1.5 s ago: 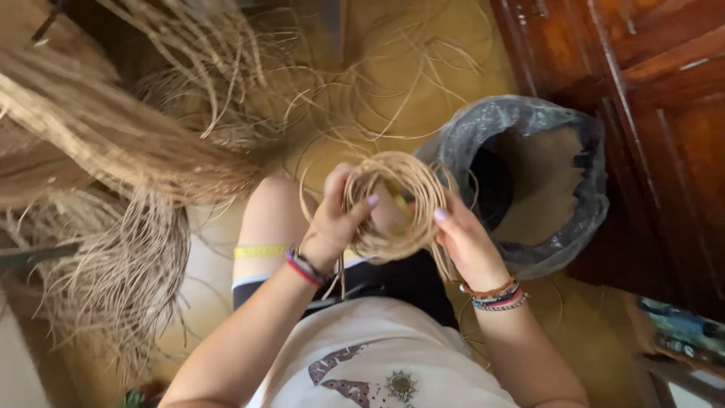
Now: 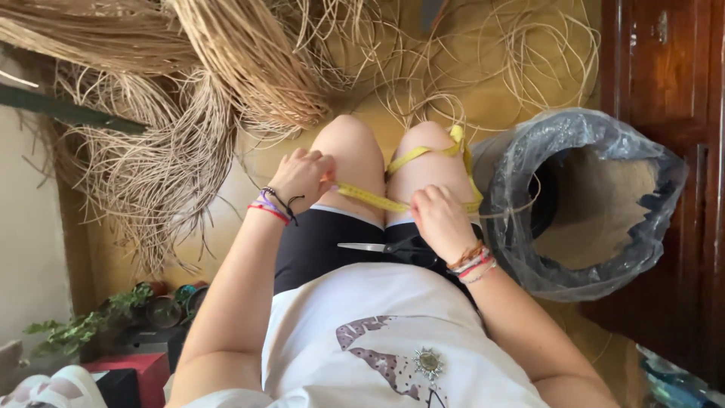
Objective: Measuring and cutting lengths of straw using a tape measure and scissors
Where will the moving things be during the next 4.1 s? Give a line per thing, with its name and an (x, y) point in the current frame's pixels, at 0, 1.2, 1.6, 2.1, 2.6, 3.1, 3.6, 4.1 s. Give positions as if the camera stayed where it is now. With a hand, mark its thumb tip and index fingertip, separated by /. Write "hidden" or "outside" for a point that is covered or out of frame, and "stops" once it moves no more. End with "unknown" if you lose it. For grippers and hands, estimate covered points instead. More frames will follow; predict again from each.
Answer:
yellow tape measure: (379, 201) (426, 235) (410, 249) (403, 230) (401, 223) (409, 213) (403, 198) (421, 237)
long straw strand: (510, 211) (457, 174) (400, 226) (406, 217) (405, 213) (409, 202) (403, 192) (425, 227)
left hand: (331, 185)/(327, 177) (383, 227)/(382, 220) (388, 233)/(393, 220) (357, 220)/(361, 202) (366, 212)/(367, 198) (385, 203)/(384, 184) (291, 152)/(289, 150) (421, 226)/(416, 223)
right hand: (412, 209)/(417, 208) (479, 201)/(471, 200) (437, 237)/(432, 245) (466, 234)/(465, 241) (442, 234)/(443, 242) (443, 223)/(443, 226) (518, 232)/(508, 237) (439, 230)/(431, 236)

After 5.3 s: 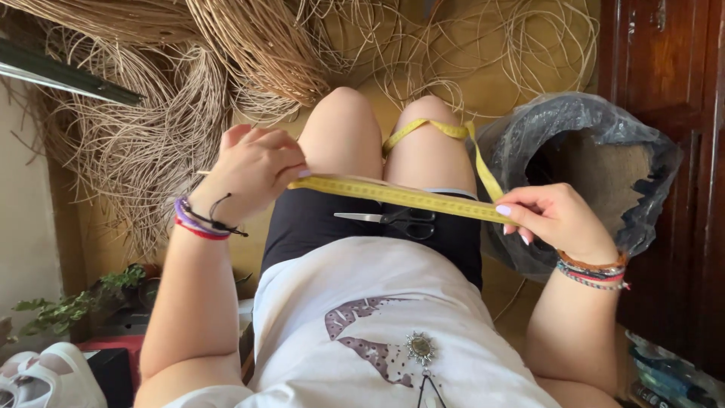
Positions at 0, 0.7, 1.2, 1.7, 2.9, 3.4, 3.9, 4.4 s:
yellow tape measure: (402, 197) (459, 200) (458, 197) (460, 207) (366, 114) stops
long straw strand: (397, 187) (449, 196) (439, 195) (453, 199) (428, 158) (455, 193) (442, 190) (427, 189)
left hand: (308, 169)/(300, 171) (402, 189)/(398, 183) (379, 185)/(370, 186) (425, 198)/(426, 192) (222, 72)/(243, 75) (428, 199)/(435, 190) (458, 214)/(465, 163) (436, 222)/(446, 150)
right hand: (503, 210)/(493, 212) (508, 208)/(496, 207) (509, 210)/(497, 207) (498, 208)/(486, 206) (548, 203)/(534, 207) (479, 191)/(474, 194) (455, 196)/(456, 201) (443, 196)/(441, 197)

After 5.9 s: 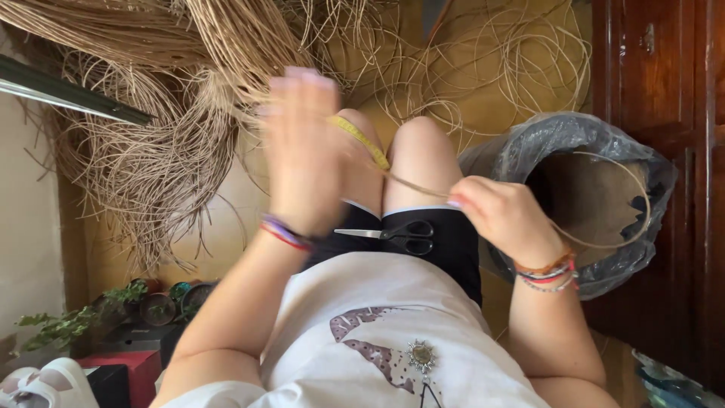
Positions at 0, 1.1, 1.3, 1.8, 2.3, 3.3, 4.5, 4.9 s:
yellow tape measure: (362, 141) (362, 141) (362, 141) (362, 141) (375, 150) (439, 208) (428, 240) (306, 212)
long straw strand: (417, 187) (423, 184) (431, 191) (402, 136) (392, 120) (436, 161) (378, 185) (372, 185)
left hand: (321, 142)/(323, 79) (386, 203)/(400, 159) (425, 204)/(427, 189) (361, 121)/(369, 89) (374, 150)/(370, 135) (390, 201)/(394, 199) (416, 241)/(422, 230) (421, 238)/(420, 232)
right hand: (456, 198)/(457, 199) (462, 198)/(462, 198) (444, 198)/(435, 190) (447, 157)/(440, 161) (450, 152)/(442, 156) (504, 188)/(502, 189) (436, 204)/(425, 196) (419, 202)/(408, 205)

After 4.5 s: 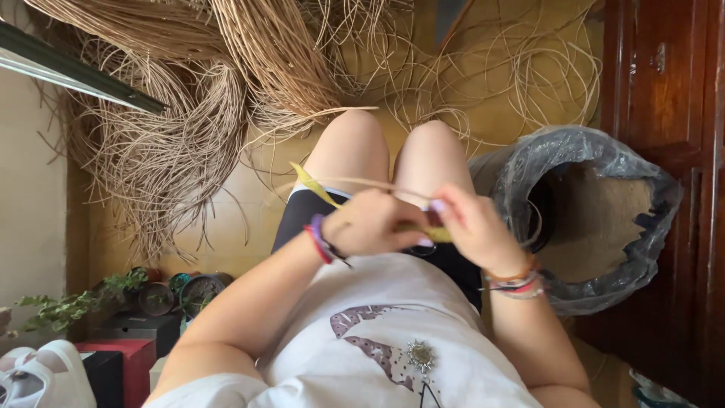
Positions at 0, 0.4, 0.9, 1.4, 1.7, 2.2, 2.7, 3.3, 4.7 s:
yellow tape measure: (436, 235) (319, 202) (416, 214) (417, 189) (409, 181) (413, 179) (410, 193) (412, 198) (437, 222)
long straw strand: (385, 186) (379, 186) (377, 178) (380, 161) (375, 156) (385, 164) (398, 191) (406, 199) (442, 217)
left hand: (420, 242)/(426, 232) (426, 240)/(425, 234) (412, 230)/(413, 223) (425, 204)/(419, 194) (418, 185)/(422, 190) (385, 156)/(386, 170) (377, 155)/(379, 157) (334, 170)/(330, 175) (441, 220)/(437, 214)
right hand: (441, 207)/(431, 199) (425, 205)/(414, 207) (419, 195)/(412, 199) (426, 182)/(418, 181) (425, 179)/(414, 172) (450, 197)/(440, 190) (453, 209)/(445, 206) (498, 225)/(490, 230) (448, 224)/(440, 225)

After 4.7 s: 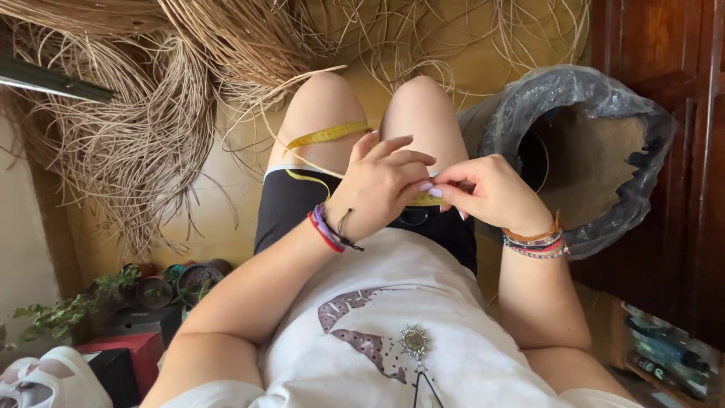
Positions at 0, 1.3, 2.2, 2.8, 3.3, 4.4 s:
yellow tape measure: (421, 199) (410, 185) (303, 148) (303, 148) (303, 148) (340, 157)
black-handled scissors: (406, 218) (406, 218) (384, 210) (401, 168) (411, 174) (398, 214)
long straw strand: (431, 184) (413, 177) (383, 122) (393, 150) (372, 163) (344, 138)
left hand: (430, 187)/(426, 181) (397, 182)/(396, 172) (361, 139)/(364, 138) (399, 169)/(398, 154) (391, 168)/(419, 148) (357, 132)/(389, 119)
right hand: (437, 190)/(429, 192) (439, 183)/(429, 181) (420, 217)/(406, 193) (399, 206)/(398, 181) (411, 207)/(409, 198) (366, 188)/(368, 161)

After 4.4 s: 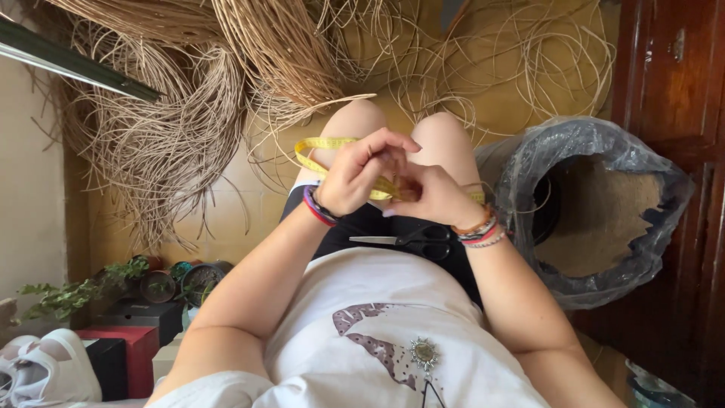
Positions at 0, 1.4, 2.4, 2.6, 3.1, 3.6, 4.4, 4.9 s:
yellow tape measure: (368, 181) (404, 203) (480, 190) (446, 200) stops
long straw strand: (374, 164) (317, 171) (388, 188) (391, 190) (422, 159) (462, 164) (459, 163) (470, 181)
left hand: (386, 160)/(418, 152) (368, 192)/(364, 208) (447, 173)/(477, 182) (450, 176)/(468, 204) (277, 90)/(320, 98) (473, 220)/(468, 195) (341, 156)/(361, 133) (402, 163)/(382, 184)
right hand: (386, 212)/(390, 187) (422, 197)/(446, 208) (429, 186)/(423, 192) (423, 187)/(416, 183) (516, 188)/(502, 189) (472, 209)/(471, 213) (552, 208)/(553, 208) (533, 208)/(526, 205)

